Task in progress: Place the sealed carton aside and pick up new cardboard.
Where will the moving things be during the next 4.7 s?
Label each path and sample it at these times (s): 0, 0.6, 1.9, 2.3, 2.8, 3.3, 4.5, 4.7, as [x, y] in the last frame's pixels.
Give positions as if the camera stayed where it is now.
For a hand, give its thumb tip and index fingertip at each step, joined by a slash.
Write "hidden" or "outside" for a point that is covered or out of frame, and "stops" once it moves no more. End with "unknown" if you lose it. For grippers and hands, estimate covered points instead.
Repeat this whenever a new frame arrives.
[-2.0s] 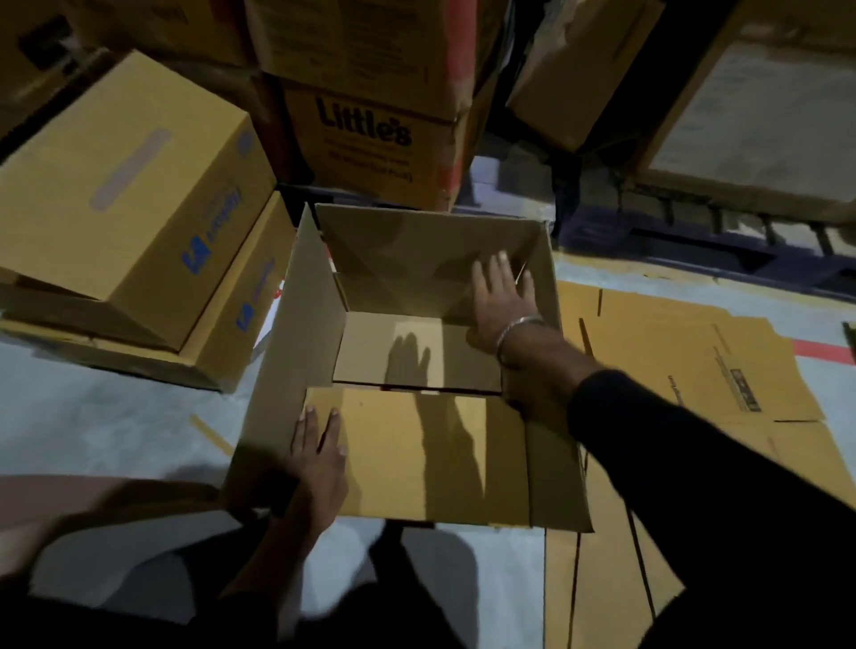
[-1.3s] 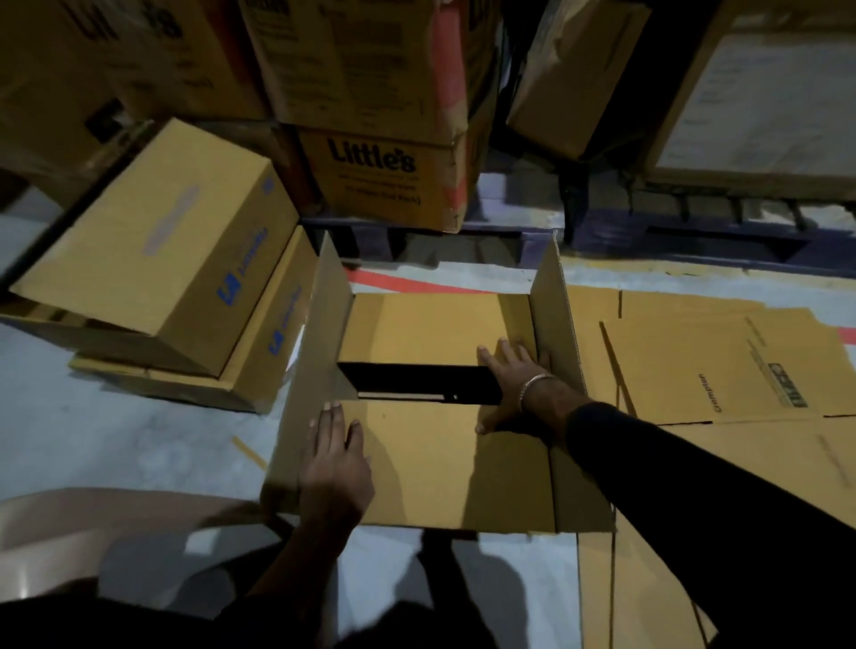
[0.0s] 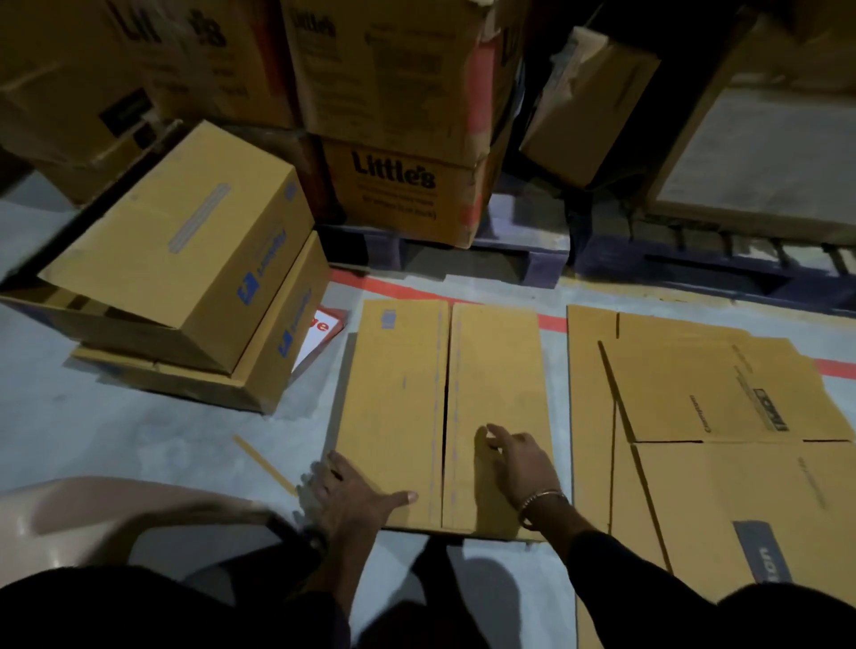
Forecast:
brown Flipkart carton: [445, 419] [454, 412] [113, 140] [143, 194] [119, 179] [147, 172] stops
brown Crompton cardboard carton: [749, 495] [749, 495] [749, 495] [749, 495] [749, 495] [749, 495] [788, 537] [774, 534]
left hand: [416, 487]/[325, 452] [413, 455]/[327, 429] outside outside outside [299, 303]/[293, 250] [614, 539]/[615, 495] [614, 529]/[613, 487]
right hand: [498, 466]/[491, 426] [507, 460]/[538, 466] outside/[93, 107] [49, 178]/[150, 197] [17, 145]/[165, 181] [336, 271]/[369, 239] [660, 558]/[695, 522] [679, 542]/[697, 507]

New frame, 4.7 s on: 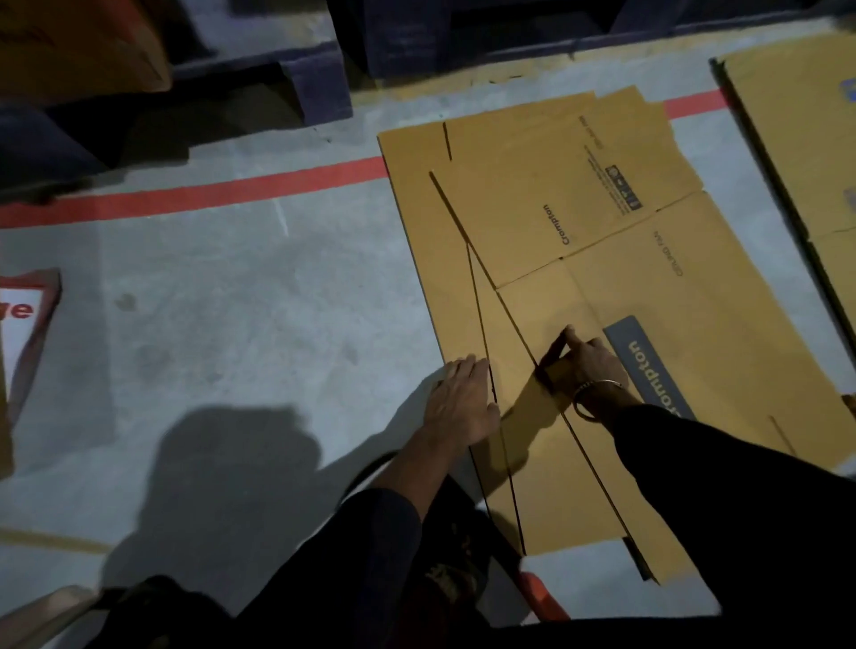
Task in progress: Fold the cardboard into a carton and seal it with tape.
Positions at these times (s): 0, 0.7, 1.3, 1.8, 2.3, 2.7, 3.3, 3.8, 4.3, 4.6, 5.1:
brown Crompton cardboard carton: [649, 341] [541, 323] [398, 246] [261, 330] [220, 363] [238, 359] [292, 360] [260, 377] [230, 402] [237, 380] [240, 339]
left hand: [495, 403]/[485, 354] [505, 362]/[493, 333] [352, 256]/[392, 240] [121, 450]/[151, 333] outside outside outside outside unknown
right hand: [563, 374]/[574, 328] [484, 274]/[509, 289] [262, 13]/[295, 49] [123, 267]/[154, 280] [127, 278]/[207, 213] [243, 318]/[267, 301] [421, 125]/[422, 85] [434, 351]/[437, 334] [396, 349]/[397, 320] [419, 338]/[418, 279] [403, 382]/[366, 281]

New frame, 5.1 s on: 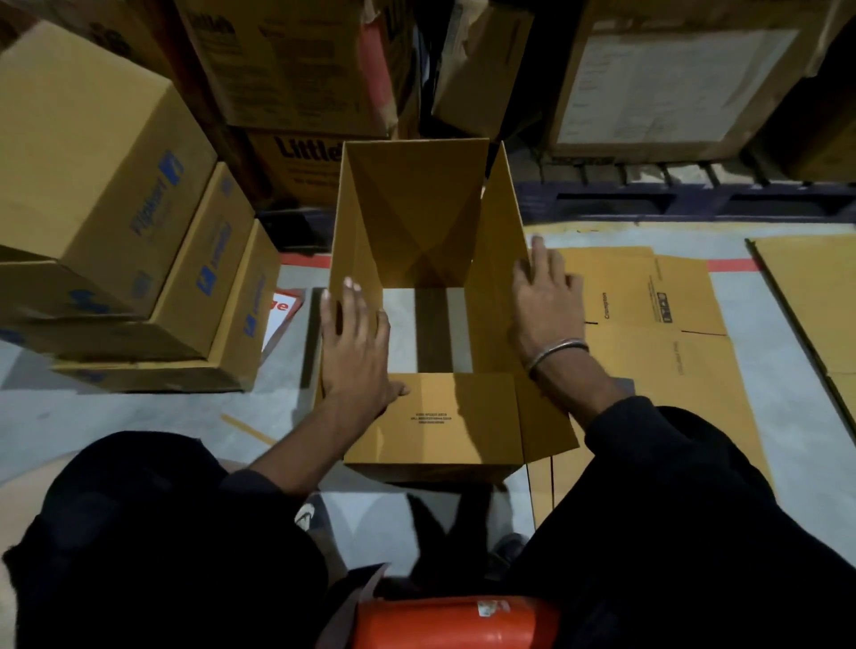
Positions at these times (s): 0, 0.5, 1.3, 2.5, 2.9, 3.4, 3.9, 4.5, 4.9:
brown Crompton cardboard carton: [431, 321] [435, 320] [435, 333] [437, 342] [433, 344] [429, 343] [430, 343] [433, 335] [433, 335]
small yellow-handled cutter blade: hidden hidden hidden [25, 560] [25, 560] [25, 560] [25, 560] [25, 560] [8, 560]
left hand: [413, 384]/[378, 305] [390, 356]/[332, 277] [387, 373]/[357, 280] [419, 390]/[418, 353] [421, 408]/[339, 400] [421, 416]/[339, 397] [421, 414]/[333, 392] [231, 310]/[194, 281] outside
right hand: [520, 320]/[516, 284] [492, 291]/[507, 251] [467, 234]/[485, 186] [467, 356]/[468, 331] [456, 390]/[504, 374] [447, 401]/[512, 373] [448, 399]/[515, 375] [297, 260]/[352, 227] outside

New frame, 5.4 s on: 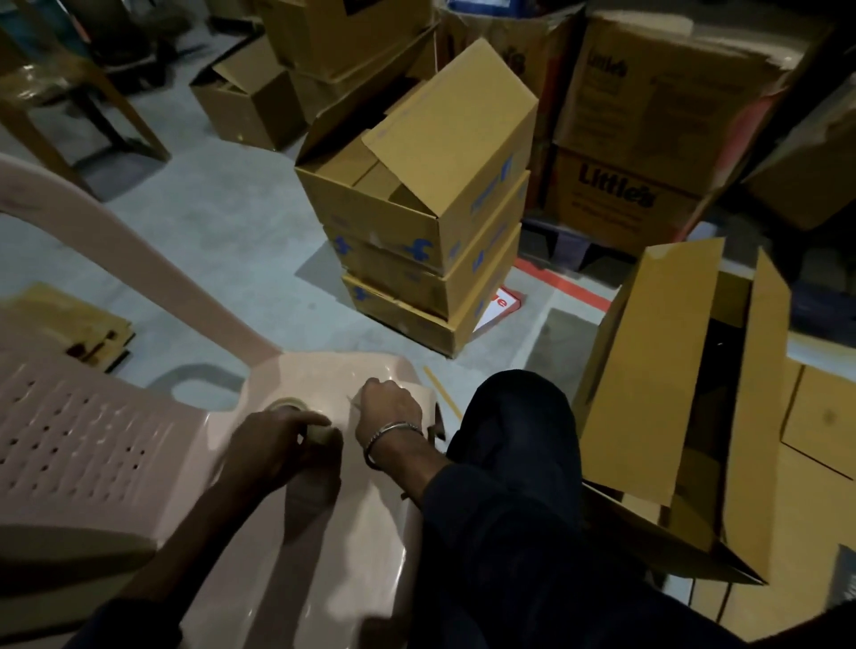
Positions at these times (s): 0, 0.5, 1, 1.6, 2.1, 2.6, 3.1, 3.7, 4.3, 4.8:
brown Crompton cardboard carton: [689, 401] [689, 401] [689, 401] [678, 401] [670, 400] stops
roll of clear packing tape: [288, 420] [425, 319] [634, 367] [640, 435] [649, 439] [650, 434] [655, 423] [668, 406] [672, 397] [673, 409]
small yellow-handled cutter blade: [358, 401] [502, 300] [794, 393] [714, 424] [720, 435] [714, 447] stops
left hand: [325, 444]/[327, 431] [461, 319]/[459, 316] [695, 362]/[696, 364] [719, 398]/[708, 401] [732, 390]/[718, 397] [732, 374]/[724, 385] [760, 420]/[698, 370] [754, 396]/[735, 389] [763, 371]/[706, 360] [739, 395]/[730, 385]
right hand: [376, 415]/[375, 394] [493, 320]/[515, 327] [782, 414]/[802, 426] [705, 430]/[727, 446] [715, 435]/[751, 442] [724, 384]/[717, 390] [722, 379]/[722, 387] [714, 337]/[717, 347] [720, 280]/[722, 289] [732, 254]/[731, 261]

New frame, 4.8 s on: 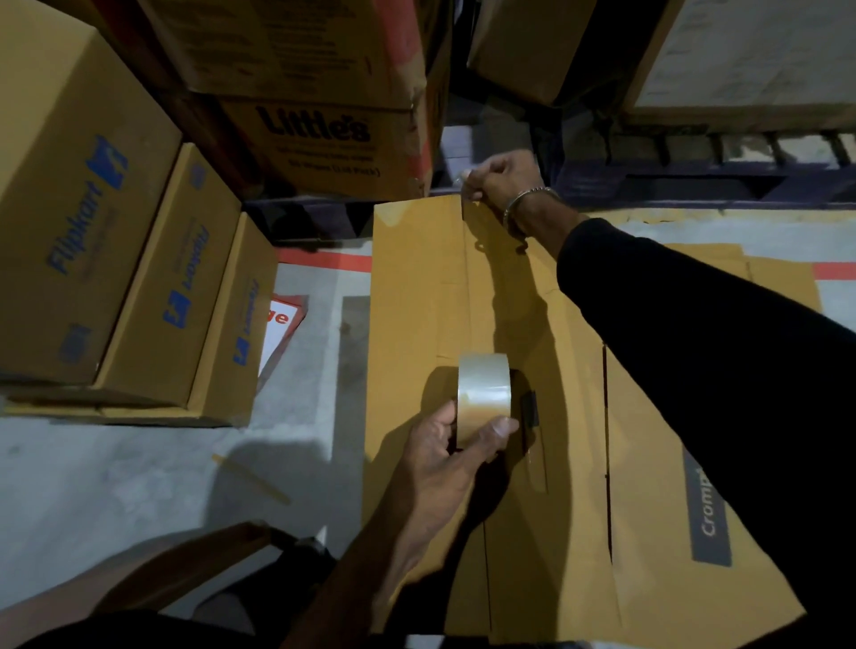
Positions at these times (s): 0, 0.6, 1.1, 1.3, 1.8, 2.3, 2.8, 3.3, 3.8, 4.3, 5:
roll of clear packing tape: [483, 399] [488, 392] [487, 388] [486, 388] [490, 388] [485, 442] [496, 521] [505, 601] outside outside outside
left hand: [506, 428]/[498, 404] [506, 429]/[506, 408] [507, 416]/[510, 402] [504, 414]/[503, 398] [503, 408]/[504, 392] [498, 465]/[482, 448] [521, 549]/[496, 508] [533, 609]/[506, 567] outside outside outside/[516, 644]
right hand: [467, 179]/[470, 187] [460, 186]/[469, 189] [462, 190]/[469, 189] [448, 198]/[466, 190] [461, 302]/[485, 231] [461, 324]/[495, 248] [461, 379]/[513, 285] [466, 433]/[520, 332] [468, 440]/[521, 337] [473, 446]/[520, 336] [466, 567]/[464, 484]

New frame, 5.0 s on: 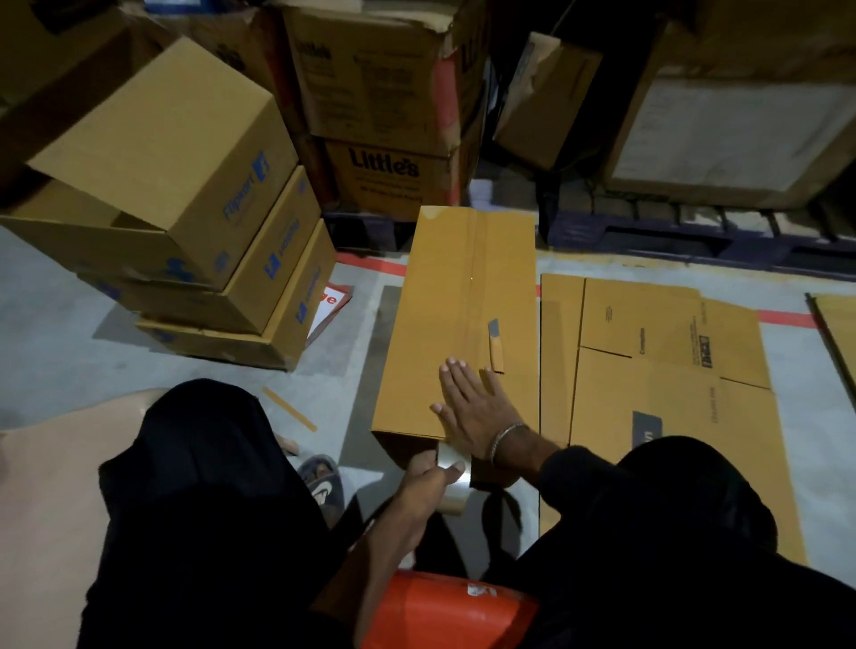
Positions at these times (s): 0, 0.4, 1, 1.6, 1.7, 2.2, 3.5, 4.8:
roll of clear packing tape: [453, 479] [450, 457] [438, 489] [445, 492] [449, 490] [441, 491] [424, 502] [398, 479]
small yellow-handled cutter blade: [496, 345] [496, 345] [493, 327] [480, 346] [478, 347] [498, 424] [475, 434] [463, 397]
left hand: [464, 464]/[466, 460] [454, 449]/[461, 444] [444, 456]/[433, 456] [451, 450]/[452, 456] [451, 450]/[453, 454] [451, 451]/[452, 455] [441, 459]/[440, 467] [406, 431]/[402, 440]
right hand: [441, 404]/[447, 367] [451, 415]/[443, 378] [471, 342]/[476, 339] [488, 364]/[487, 364] [483, 373]/[480, 371] [510, 417]/[495, 436] [501, 444]/[507, 434] [462, 442]/[468, 391]

